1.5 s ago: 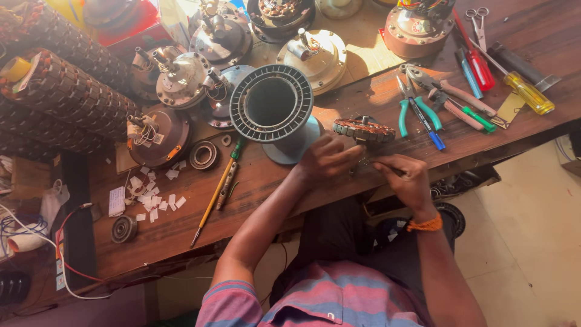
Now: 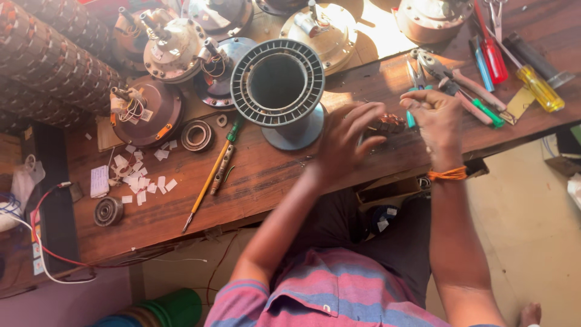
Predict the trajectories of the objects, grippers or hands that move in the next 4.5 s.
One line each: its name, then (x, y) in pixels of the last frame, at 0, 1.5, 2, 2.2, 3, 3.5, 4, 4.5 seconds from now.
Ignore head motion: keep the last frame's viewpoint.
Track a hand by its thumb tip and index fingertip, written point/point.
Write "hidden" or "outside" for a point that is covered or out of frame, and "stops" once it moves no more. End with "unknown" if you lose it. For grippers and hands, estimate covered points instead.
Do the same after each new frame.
thin copper wire: (401, 100) (374, 115) (406, 108) (415, 119) (377, 151) (370, 112) (371, 106) (373, 101)
left hand: (378, 139)/(375, 110) (366, 136)/(365, 137) (372, 132)/(367, 133) (376, 136)/(382, 107) (360, 150)/(370, 141) (364, 131)/(361, 137) stops
right hand: (401, 101)/(404, 96) (382, 111)/(383, 108) (407, 106)/(410, 102) (415, 118)/(417, 113) (383, 154)/(385, 150) (374, 108)/(374, 104) (375, 105)/(375, 102) (378, 99)/(378, 97)

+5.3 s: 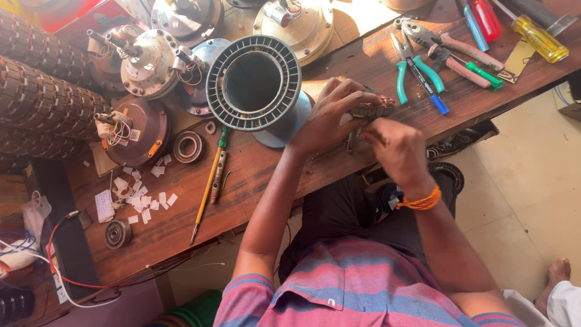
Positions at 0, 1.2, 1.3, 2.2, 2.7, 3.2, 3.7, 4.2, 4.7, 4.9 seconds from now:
thin copper wire: (361, 134) (366, 86) (374, 87) (366, 135) (363, 113) (391, 87) (375, 129) (384, 137) (366, 88) (393, 90)
left hand: (368, 126)/(377, 100) (356, 113)/(353, 119) (359, 113)/(357, 118) (356, 128)/(368, 120) (353, 118)/(350, 121) (371, 121)/(364, 107) (374, 118)/(374, 92) (375, 132)/(368, 128) (365, 112)/(362, 117) (367, 109)/(367, 114)
right hand: (362, 133)/(367, 128) (371, 82)/(372, 78) (380, 83)/(381, 79) (367, 133)/(369, 130) (374, 111)/(374, 106) (393, 85)/(396, 79) (379, 129)/(381, 124) (395, 139)/(398, 135) (370, 82)/(371, 79) (396, 86)/(399, 85)

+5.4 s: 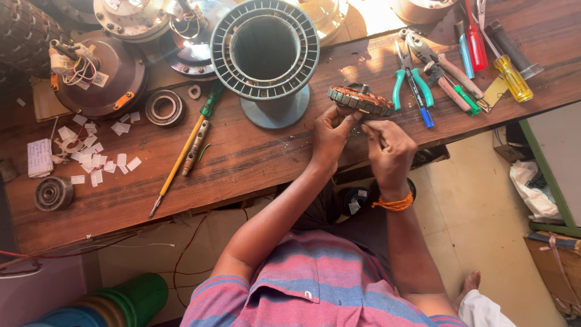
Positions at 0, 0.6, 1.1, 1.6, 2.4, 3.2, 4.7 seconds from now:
thin copper wire: (362, 126) (376, 140) (368, 86) (368, 123) (353, 145) (360, 89) (366, 141)
left hand: (360, 110)/(359, 109) (365, 130)/(360, 125) (358, 110)/(356, 117) (357, 112)/(357, 111) (350, 128)/(357, 119) (351, 114)/(349, 118) (344, 127)/(353, 120)
right hand: (364, 126)/(367, 123) (384, 144)/(388, 140) (373, 81)/(375, 80) (372, 124)/(377, 121) (354, 143)/(355, 142) (365, 87)/(366, 85) (371, 144)/(375, 141)

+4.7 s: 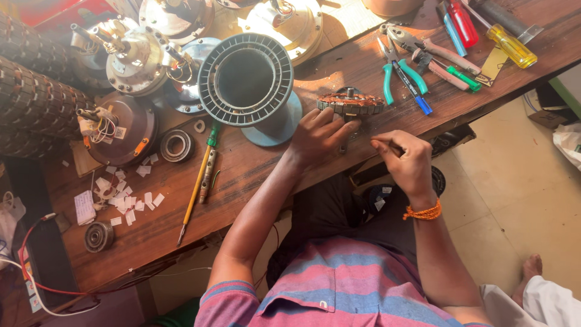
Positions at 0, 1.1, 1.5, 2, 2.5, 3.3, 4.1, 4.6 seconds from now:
thin copper wire: (369, 140) (373, 82) (398, 96) (357, 142) (364, 128) (365, 126) (354, 100) (376, 115)
left hand: (344, 130)/(351, 122) (352, 118)/(350, 121) (357, 121)/(364, 88) (357, 127)/(366, 119) (353, 124)/(349, 124) (356, 114)/(356, 115) (352, 122)/(352, 125) (356, 112)/(356, 118)
right hand: (373, 142)/(377, 138) (376, 77)/(378, 76) (400, 92)/(403, 92) (357, 143)/(359, 140) (383, 130)/(380, 127) (370, 127)/(373, 123) (360, 98)/(363, 95) (381, 113)/(384, 110)

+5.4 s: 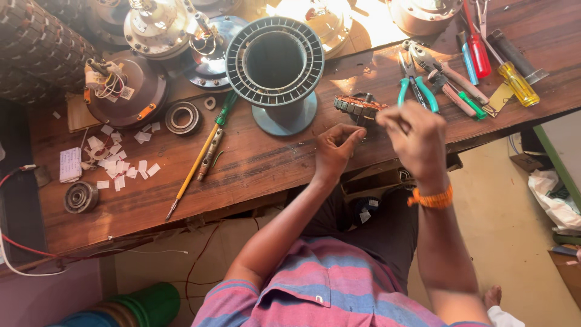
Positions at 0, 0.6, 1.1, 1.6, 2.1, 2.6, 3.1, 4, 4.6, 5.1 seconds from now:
thin copper wire: (375, 120) (369, 93) (365, 88) (375, 133) (394, 93) (392, 127) (363, 133) (352, 140) (365, 144) (366, 108)
left hand: (364, 128)/(363, 128) (362, 124)/(362, 127) (360, 118)/(360, 123) (362, 119)/(363, 121) (360, 120)/(359, 124) (365, 127)/(375, 90) (357, 122)/(370, 105) (344, 120)/(363, 117) (350, 132)/(356, 124) (359, 127)/(357, 129)
right hand: (381, 118)/(383, 115) (374, 93)/(375, 91) (368, 84)/(370, 82) (381, 134)/(383, 128) (399, 92)/(401, 90) (401, 125)/(400, 122) (366, 136)/(365, 135) (357, 141)/(356, 132) (371, 152)/(370, 143) (373, 106)/(374, 102)

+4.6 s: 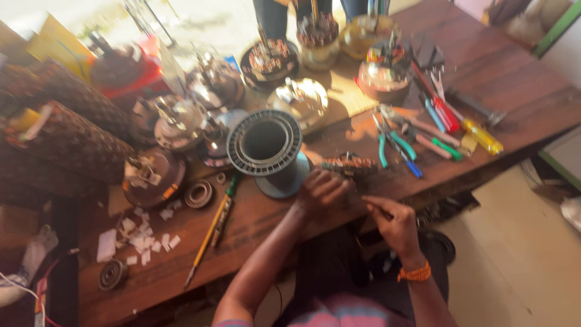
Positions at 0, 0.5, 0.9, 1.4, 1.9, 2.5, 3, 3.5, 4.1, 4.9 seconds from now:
thin copper wire: (361, 198) (354, 167) (357, 156) (386, 168) (365, 189) (360, 172) (378, 164) (361, 191) (380, 209) (355, 152)
left hand: (345, 189)/(348, 182) (353, 184)/(352, 186) (351, 177)/(351, 184) (365, 187)/(360, 162) (352, 190)/(362, 179) (353, 184)/(352, 186) (355, 175)/(355, 181) (356, 188)/(356, 184) (354, 203)/(356, 192) (352, 180)/(352, 183)
right hand: (369, 205)/(366, 197) (357, 165)/(358, 161) (362, 153)/(363, 151) (387, 167)/(390, 163) (357, 191)/(361, 187) (365, 170)/(366, 167) (377, 159)/(379, 156) (363, 193)/(362, 190) (390, 212)/(391, 208) (360, 151)/(360, 149)

